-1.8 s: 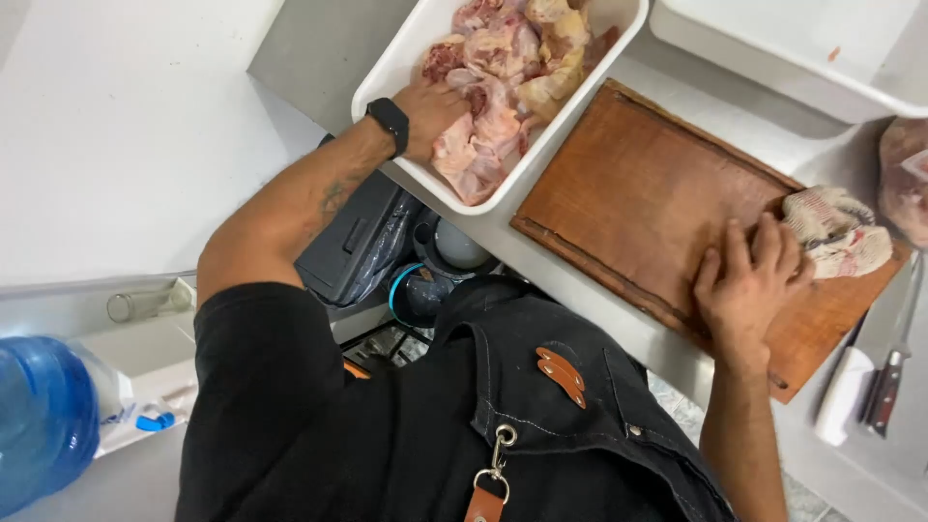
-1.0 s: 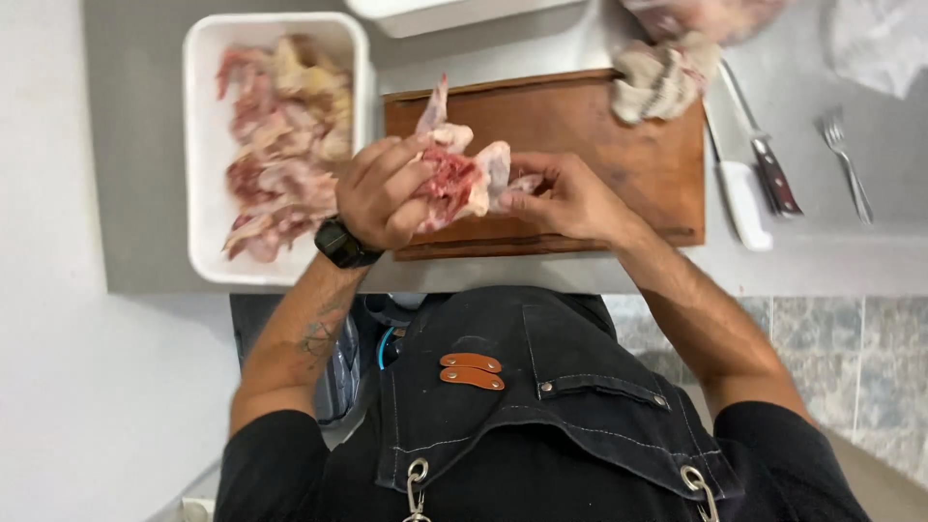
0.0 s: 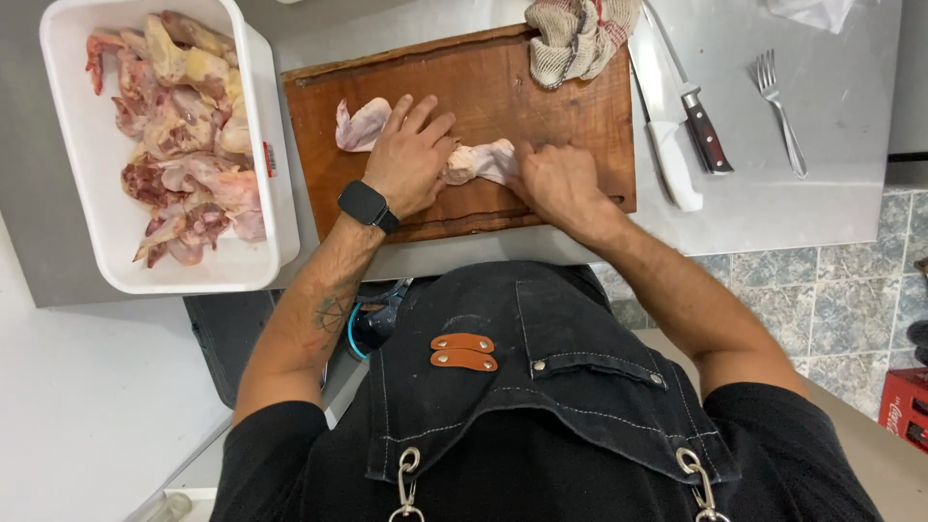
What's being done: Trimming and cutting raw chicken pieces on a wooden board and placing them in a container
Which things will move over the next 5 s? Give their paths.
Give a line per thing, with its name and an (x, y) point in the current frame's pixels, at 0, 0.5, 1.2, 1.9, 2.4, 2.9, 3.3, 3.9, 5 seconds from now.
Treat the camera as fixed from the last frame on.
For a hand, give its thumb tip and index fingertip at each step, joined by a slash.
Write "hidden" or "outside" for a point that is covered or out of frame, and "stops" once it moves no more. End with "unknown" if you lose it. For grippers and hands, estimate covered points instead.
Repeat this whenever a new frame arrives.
white-handled chef's knife: (663, 120) (663, 120) (664, 115) (534, 167) (461, 171) (461, 190) (441, 178) (464, 189) (428, 166)
raw chicken back piece: (439, 157) (429, 137) (453, 101) (484, 150) (473, 149) (471, 147) (474, 147) (467, 144) (476, 154)
left hand: (445, 177)/(453, 141) (409, 133)/(423, 125) (456, 118)/(438, 102) (447, 194)/(422, 186) (437, 210)/(416, 199) (430, 205)/(416, 190) (424, 198)/(415, 200) (418, 198)/(409, 202) (298, 258)/(293, 244)
right hand: (503, 180)/(535, 165) (478, 233)/(479, 200) (664, 181)/(688, 132) (561, 216)/(566, 191) (472, 231)/(491, 233) (462, 250)/(482, 252) (449, 214)/(462, 203) (464, 246)/(483, 243) (434, 217)/(457, 187)

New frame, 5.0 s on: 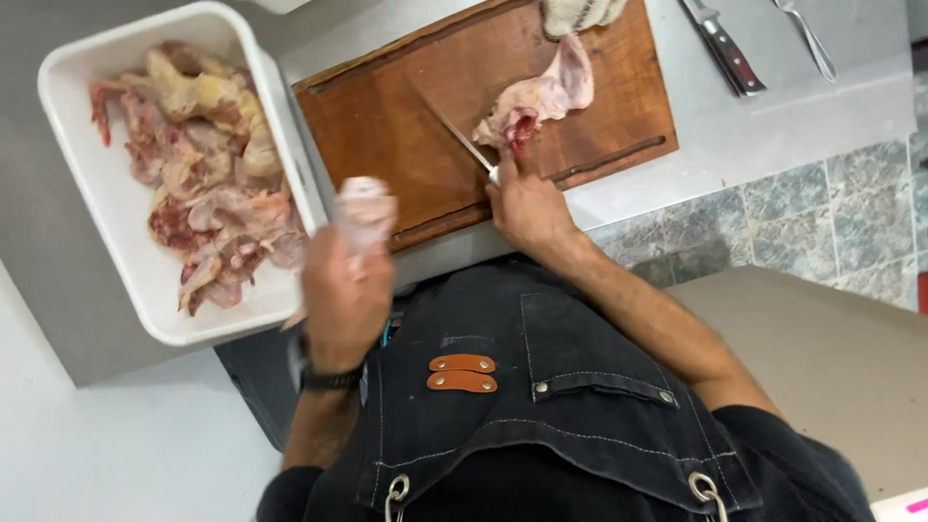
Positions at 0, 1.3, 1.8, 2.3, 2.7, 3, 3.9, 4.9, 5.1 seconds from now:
white-handled chef's knife: (467, 145) (516, 94) (617, 183) (707, 155) (673, 115) (605, 127) (625, 85) (625, 93) (727, 48)
raw chicken back piece: (522, 116) (524, 114) outside hidden hidden hidden hidden hidden hidden
whole raw chicken wing: hidden (566, 79) (575, 85) (575, 85) (548, 94) (516, 111) (490, 115) (347, 114) (340, 128)
raw chicken wing with flat section: (362, 220) (392, 151) stops
left hand: (380, 250)/(368, 240) (513, 127)/(527, 117) outside outside (529, 58)/(529, 66) (474, 110)/(474, 104) (472, 134)/(467, 102) (352, 80)/(318, 60) (615, 31)/outside
right hand: (489, 191)/(505, 157) (551, 134)/(567, 138) (660, 216)/(662, 204) (734, 195)/(734, 187) (703, 158)/(701, 155) (639, 166)/(649, 176) (649, 129)/(660, 97) (687, 137)/(691, 112) (726, 113)/(744, 84)

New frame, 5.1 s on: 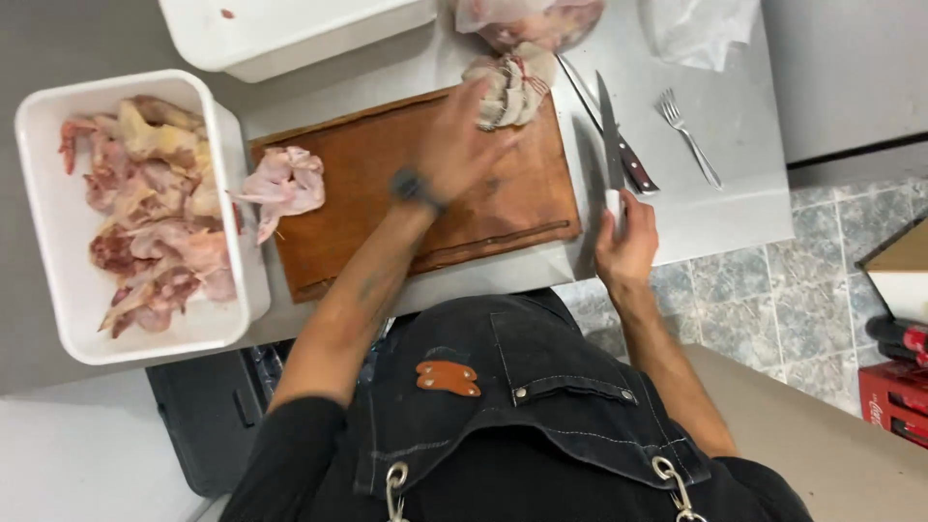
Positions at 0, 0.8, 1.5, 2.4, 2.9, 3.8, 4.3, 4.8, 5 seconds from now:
raw chicken wing with flat section: (276, 200) (331, 198) (380, 197) (430, 225) (431, 237) (437, 232) (432, 235) (431, 236) (445, 221)
left hand: (513, 137)/(484, 75) (366, 157)/(356, 118) (394, 195)/(375, 196) (406, 235)/(405, 219) (424, 244)/(413, 244) (427, 244)/(429, 238) (407, 191)/(431, 239) (397, 197)/(429, 227) (409, 184)/(430, 213)
right hand: (608, 211)/(621, 190) (595, 178)/(612, 158) (376, 234)/(391, 161) (431, 241)/(444, 225) (442, 245)/(450, 234) (438, 245)/(446, 237) (448, 199)/(438, 242) (449, 198)/(449, 228) (447, 199)/(464, 222)

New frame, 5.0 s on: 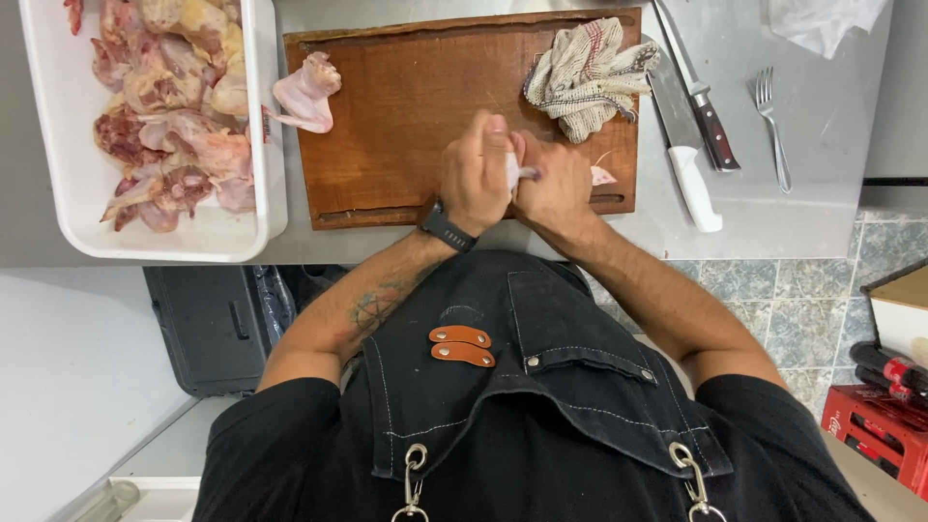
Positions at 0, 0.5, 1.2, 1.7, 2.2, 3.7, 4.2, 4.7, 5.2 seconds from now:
white-handled chef's knife: (680, 141) (680, 141) (680, 141) (680, 141) (680, 141) (680, 141) (680, 141) (678, 140) (545, 168)
raw chicken wing with flat section: (518, 173) (485, 164) (498, 168) (503, 174) (518, 166) (481, 142) (447, 100) (494, 131) (476, 126)
left hand: (491, 120)/(501, 159) (442, 106)/(451, 138) (494, 179)/(482, 168) (497, 183)/(490, 174) (498, 174)/(502, 154) (485, 159)/(466, 133) (420, 121)/(418, 91) (477, 130)/(476, 121) (456, 131)/(468, 129)
right hand: (512, 146)/(522, 174) (503, 154)/(527, 187) (512, 130)/(537, 178) (524, 130)/(527, 183) (525, 120)/(528, 171) (493, 94)/(514, 140) (505, 92)/(514, 80) (671, 184)/(689, 160) (574, 220)/(578, 187)

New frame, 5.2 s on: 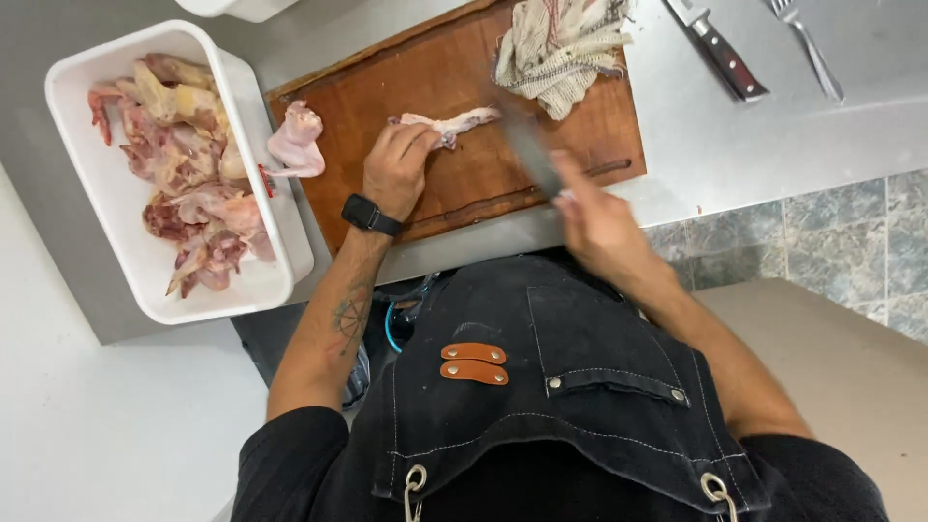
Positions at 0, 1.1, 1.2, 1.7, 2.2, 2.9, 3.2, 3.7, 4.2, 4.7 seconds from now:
white-handled chef's knife: (531, 148) (491, 175) (506, 132) (434, 151) (410, 170) (409, 176) (365, 138) (449, 211) (443, 197) (463, 199)
raw chicken wing with flat section: (447, 126) (422, 128) (418, 126) (422, 126) (424, 130) (422, 130) (420, 131) (429, 146) (421, 153) (421, 153)
raw chicken wing tip: hidden (446, 115) (462, 53) (475, 52) stops
raw chicken drumette: hidden hidden hidden hidden hidden hidden hidden (390, 161) (375, 175) (364, 198)
left hand: (428, 138)/(439, 132) (413, 136)/(417, 131) (406, 144)/(413, 136) (393, 172)/(390, 161) (396, 172)/(387, 159) (396, 178)/(386, 168) (384, 179)/(381, 169) (377, 176)/(369, 166) (367, 193)/(369, 172) (362, 214)/(335, 193)
right hand: (567, 198)/(564, 162) (537, 219)/(516, 172) (533, 206)/(516, 152) (474, 211)/(451, 164) (447, 215)/(429, 167) (441, 205)/(427, 167) (411, 179)/(381, 140) (501, 257)/(469, 212) (492, 242)/(465, 198) (513, 244)/(485, 205)

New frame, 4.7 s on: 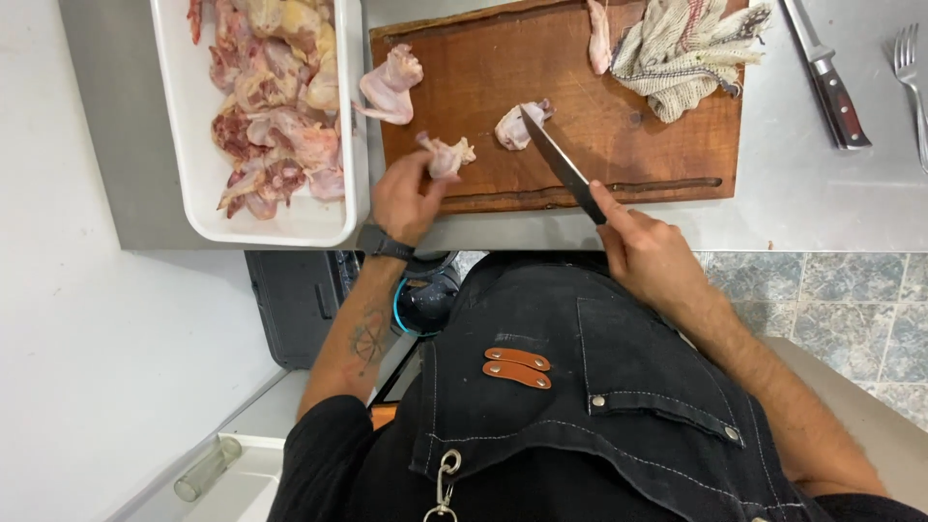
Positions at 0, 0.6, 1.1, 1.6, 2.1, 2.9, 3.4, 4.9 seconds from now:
white-handled chef's knife: (568, 174) (478, 162) (535, 206) (613, 174) (686, 125) (627, 112) (616, 114) (616, 114)
raw chicken wing with flat section: (522, 125) (522, 125) (522, 125) (522, 125) (527, 132) (535, 145) (533, 164) (550, 178)
raw chicken drumette: (447, 157) (454, 165) (431, 180) (436, 109) stops
small chicken skin scrap: hidden hidden (484, 153) (485, 153) (611, 47) hidden hidden hidden
left hand: (448, 171)/(428, 142) (443, 172)/(441, 166) (419, 183)/(416, 180) (481, 167)/(470, 152) (591, 63)/(610, 15) (546, 159)/(547, 128) (552, 163)/(541, 157) (557, 179)/(554, 168)
right hand: (603, 231)/(588, 186) (529, 213)/(497, 173) (588, 242)/(556, 204) (643, 235)/(642, 185) (702, 188)/(711, 138) (609, 149)/(612, 122) (563, 153)/(560, 161) (569, 162)/(575, 183)

